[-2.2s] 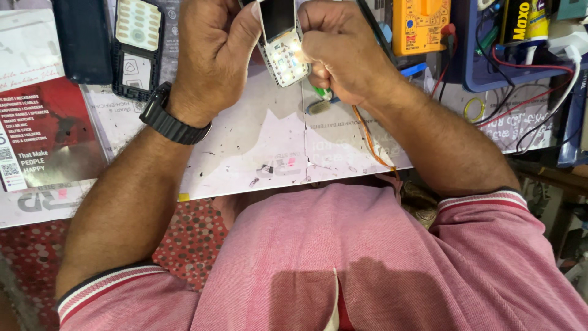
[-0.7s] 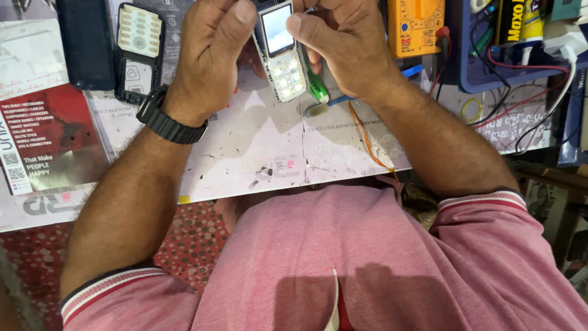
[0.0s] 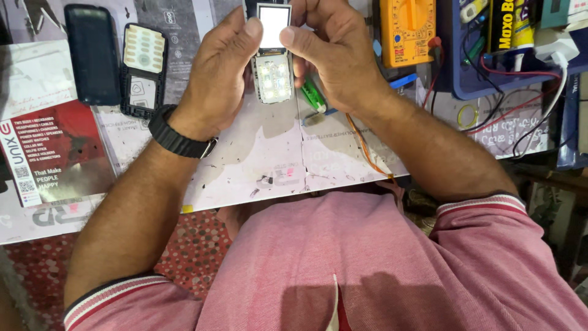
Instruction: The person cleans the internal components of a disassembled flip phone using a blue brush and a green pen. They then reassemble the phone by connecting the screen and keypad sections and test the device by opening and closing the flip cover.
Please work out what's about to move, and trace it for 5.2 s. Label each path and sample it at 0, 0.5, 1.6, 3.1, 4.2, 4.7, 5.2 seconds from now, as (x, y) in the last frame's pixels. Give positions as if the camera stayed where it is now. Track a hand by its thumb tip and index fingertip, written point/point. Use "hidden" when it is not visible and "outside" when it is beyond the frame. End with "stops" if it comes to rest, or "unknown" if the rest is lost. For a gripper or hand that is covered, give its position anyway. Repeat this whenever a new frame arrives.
disassembled phone with screen and bare keypad board: (273, 52) (259, 50) (250, 60) (252, 63) stops
left hand: (254, 25)/(279, 18) (228, 15)/(272, 14) (221, 9)/(266, 31) (221, 12)/(266, 43) (231, 11)/(261, 31) (232, 10)/(261, 34) (233, 14)/(261, 43)
right hand: (286, 33)/(288, 25) (277, 44)/(279, 9) (266, 74)/(270, 21) (265, 76)/(272, 29) (260, 76)/(266, 31) stops

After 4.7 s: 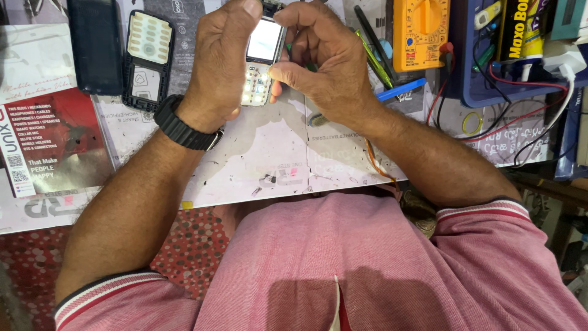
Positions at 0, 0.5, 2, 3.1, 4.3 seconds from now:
left hand: (248, 2)/(274, 29) (249, 7)/(274, 37) (241, 3)/(280, 39) (243, 9)/(285, 34) (249, 20)/(288, 33)
right hand: (271, 72)/(280, 27) (271, 71)/(278, 30) (275, 72)/(285, 29) (281, 60)/(293, 20) (271, 66)/(292, 27)

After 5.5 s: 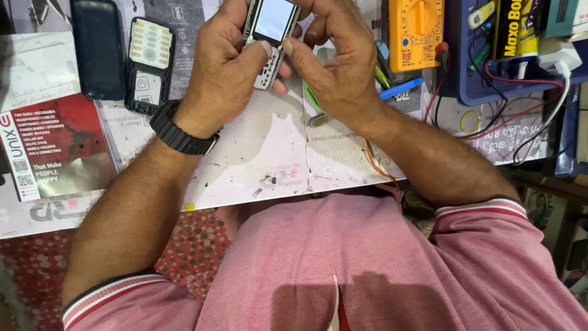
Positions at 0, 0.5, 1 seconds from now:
left hand: (266, 44)/(280, 0) (267, 43)/(281, 11) (269, 53)/(286, 20)
right hand: (286, 42)/(295, 7) (295, 41)/(300, 16) (294, 36)/(293, 28)

